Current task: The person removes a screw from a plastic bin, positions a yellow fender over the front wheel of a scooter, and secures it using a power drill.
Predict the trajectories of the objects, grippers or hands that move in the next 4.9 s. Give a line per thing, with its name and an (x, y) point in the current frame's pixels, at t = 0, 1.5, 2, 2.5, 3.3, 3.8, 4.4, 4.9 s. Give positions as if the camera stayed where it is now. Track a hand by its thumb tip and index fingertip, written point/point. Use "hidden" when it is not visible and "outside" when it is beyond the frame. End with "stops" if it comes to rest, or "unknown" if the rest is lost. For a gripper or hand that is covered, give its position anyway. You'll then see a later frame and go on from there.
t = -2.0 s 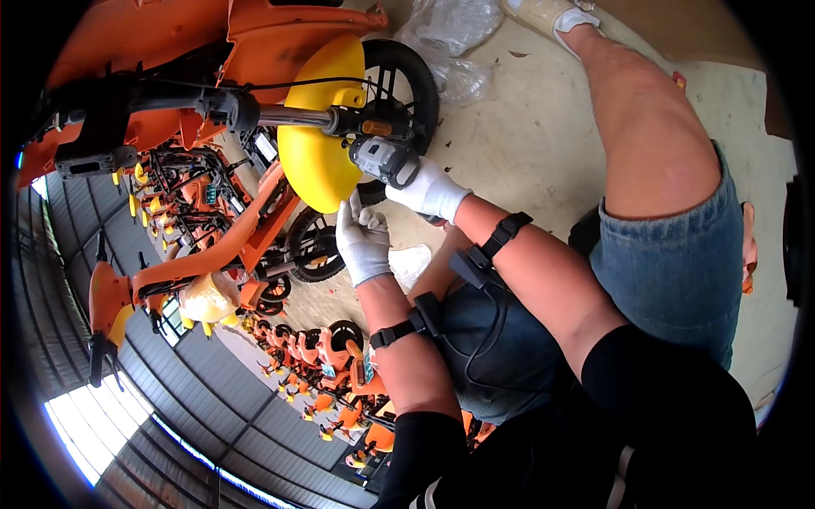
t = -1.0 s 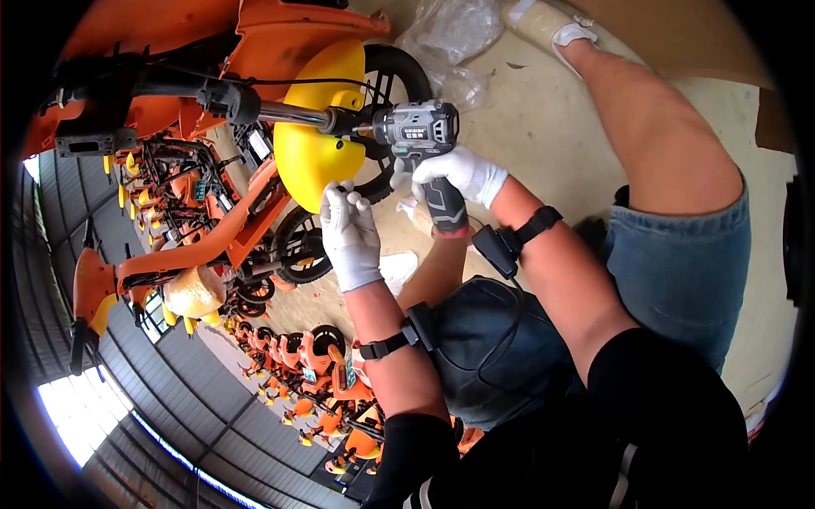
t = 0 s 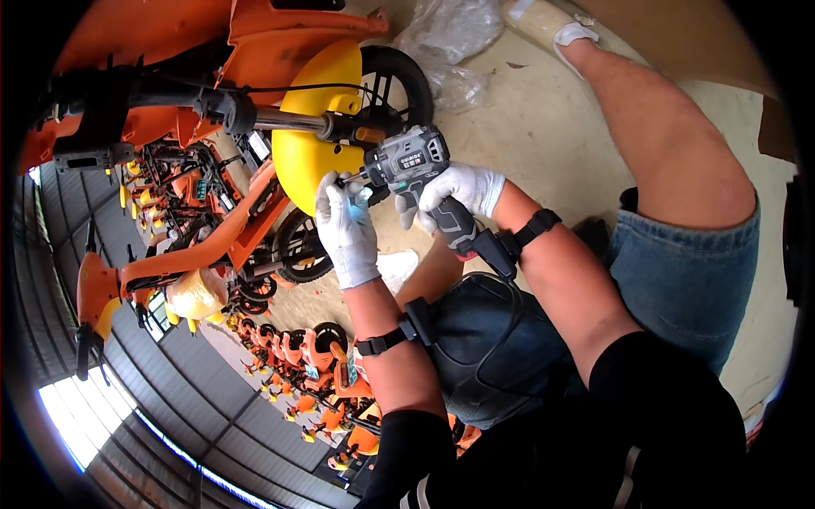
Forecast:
gray cordless power drill: (411, 162) (410, 132) (399, 138) (402, 132) (396, 138) (397, 137) (404, 132) (404, 131)
left hand: (328, 184)/(333, 168) (306, 197)/(321, 197) (305, 194)/(319, 188) (308, 194)/(322, 190) (433, 194)/(395, 167) (426, 195)/(401, 172) (436, 189)/(408, 177) (436, 189)/(407, 176)
right hand: (426, 202)/(398, 197) (396, 161)/(384, 151) (384, 163)/(378, 155) (380, 158)/(382, 156) (376, 167)/(372, 158) (375, 165)/(373, 159) (382, 162)/(377, 150) (383, 160)/(378, 149)

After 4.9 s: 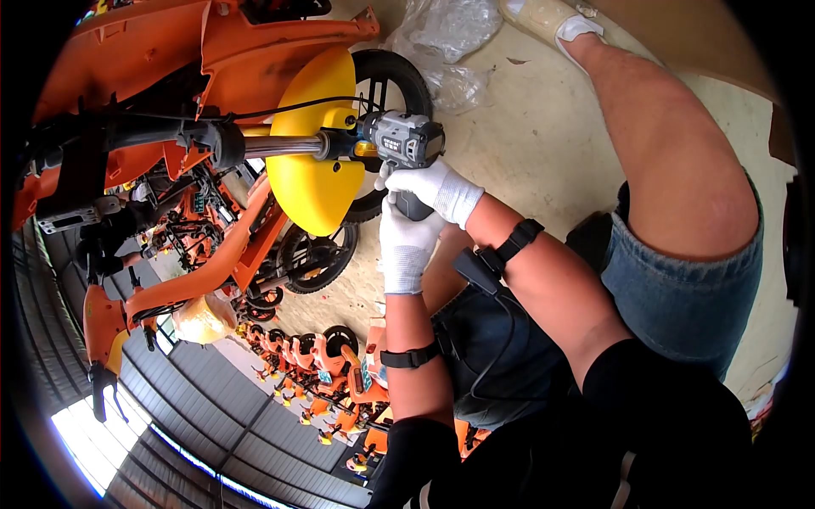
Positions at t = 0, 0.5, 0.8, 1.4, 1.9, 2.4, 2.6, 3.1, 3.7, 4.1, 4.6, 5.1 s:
gray cordless power drill: (407, 144) (390, 144) (392, 145) (397, 145) (396, 146) (390, 152) (375, 162) (386, 148) (396, 149) (386, 164) (374, 172) (372, 166)
left hand: (445, 203)/(413, 190) (442, 208)/(416, 184) (446, 207)/(418, 183) (446, 208)/(420, 187) (443, 209)/(418, 189) (432, 221)/(409, 197) (426, 231)/(401, 198) (432, 225)/(409, 193) (437, 219)/(410, 191) (407, 232)/(373, 202) (412, 219)/(379, 192) (419, 219)/(384, 190)
right hand: (387, 177)/(380, 165) (378, 181)/(378, 170) (379, 181)/(378, 172) (381, 180)/(379, 170) (379, 179)/(376, 171) (374, 185)/(373, 174) (364, 188)/(373, 175) (375, 183)/(376, 172) (379, 181)/(378, 174) (366, 192)/(362, 188) (355, 207)/(364, 184) (360, 197)/(363, 175)

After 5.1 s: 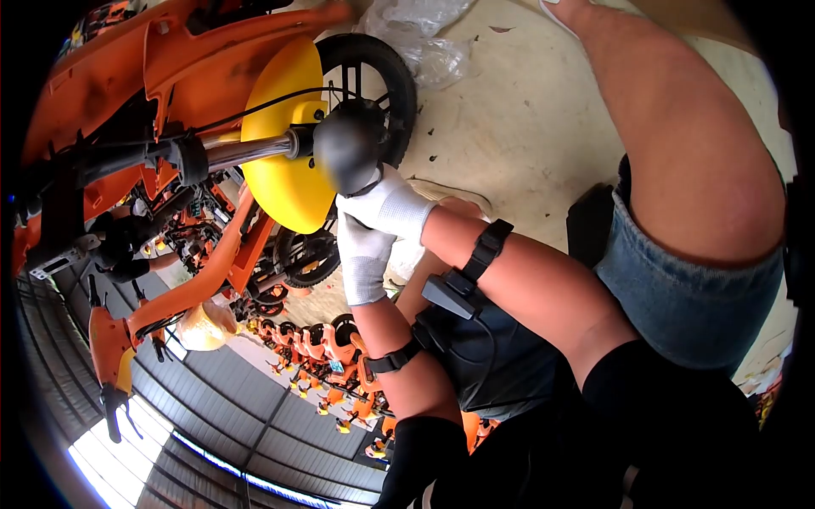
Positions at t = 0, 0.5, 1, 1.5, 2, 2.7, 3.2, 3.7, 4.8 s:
gray cordless power drill: (348, 157) (363, 139) (366, 134) (367, 130) stops
left hand: (403, 207)/(363, 180) (408, 200)/(373, 180) (411, 199)/(375, 183) (417, 193)/(379, 183) (419, 190)/(377, 184) (418, 189)/(379, 171) (421, 189)/(381, 172) stops
right hand: (336, 190)/(339, 166) (349, 179)/(347, 173) (351, 178)/(350, 171) (351, 177)/(351, 176) (358, 181)/(351, 170) (354, 172)/(351, 168) stops

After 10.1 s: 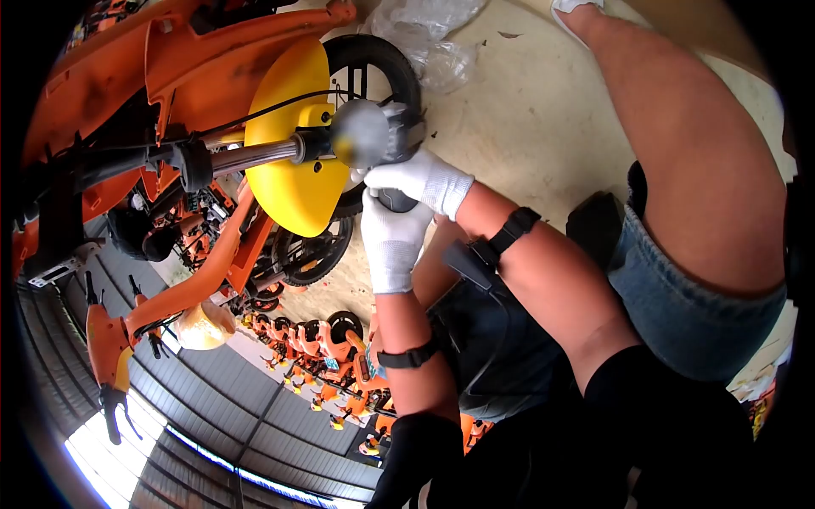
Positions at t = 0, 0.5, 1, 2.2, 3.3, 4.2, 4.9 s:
gray cordless power drill: (382, 136) (394, 135) (384, 139) (382, 138) (378, 139) (382, 137) (396, 145)
left hand: (428, 193)/(397, 175) (424, 194)/(387, 180) (422, 197)/(383, 182) (434, 181)/(408, 165) (435, 178)/(416, 165) (433, 181)/(414, 165) (466, 174)/(441, 159)
right hand: (368, 173)/(366, 169) (371, 175)/(364, 161) (366, 183)/(354, 169) (378, 174)/(368, 163) (379, 172)/(371, 163) (377, 173)/(368, 157) (403, 181)/(392, 169)

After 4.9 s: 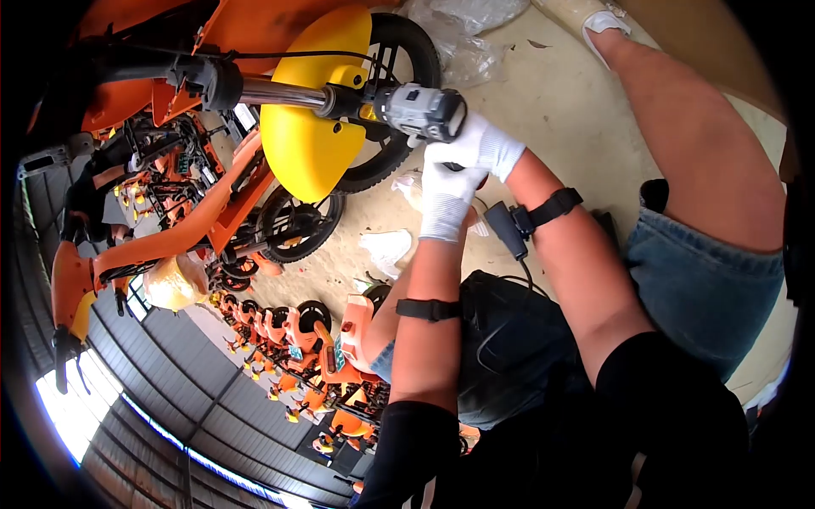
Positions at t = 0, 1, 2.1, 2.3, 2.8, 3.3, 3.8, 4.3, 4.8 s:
gray cordless power drill: (423, 115) (391, 148) (381, 174) (403, 191) outside hidden (310, 298) (313, 268) (316, 240)
yellow scooter fender: (313, 111) (313, 111) (313, 111) (313, 111) (331, 132) (370, 104) (324, 156) stops
left hand: (485, 157)/(461, 140) (431, 208)/(406, 192) (383, 202)/(379, 189) (278, 198)/(274, 193) (319, 199)/(321, 181) (450, 150)/(455, 132) (363, 358)/(311, 268) (308, 264)/(333, 249) (314, 232)/(326, 218)
right hand: (427, 147)/(416, 136) (377, 189)/(367, 172) (390, 186)/(389, 157) (410, 195)/(400, 170) (271, 20)/outside (547, 16)/outside (340, 337)/(299, 258) (361, 323)/(366, 280) (354, 297)/(366, 260)

